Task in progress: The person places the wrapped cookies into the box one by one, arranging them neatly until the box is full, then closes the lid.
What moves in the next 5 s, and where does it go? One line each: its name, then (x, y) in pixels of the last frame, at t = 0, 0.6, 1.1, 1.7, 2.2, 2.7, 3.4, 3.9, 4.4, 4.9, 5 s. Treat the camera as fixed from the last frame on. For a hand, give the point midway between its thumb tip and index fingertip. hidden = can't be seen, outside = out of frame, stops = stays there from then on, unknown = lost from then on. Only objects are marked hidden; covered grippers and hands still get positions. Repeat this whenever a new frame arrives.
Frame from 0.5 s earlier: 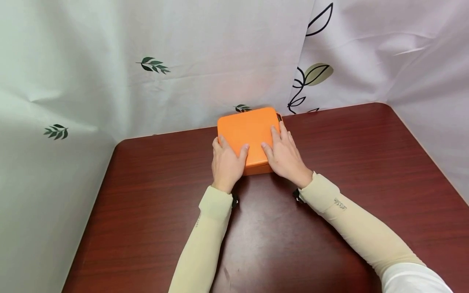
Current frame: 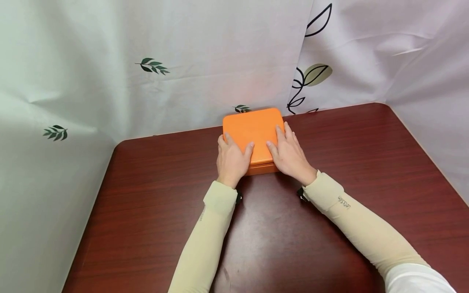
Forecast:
left hand: (235, 136) (237, 136) (235, 136) (234, 136) (234, 138) (235, 145) (236, 155) (234, 146) (234, 131) stops

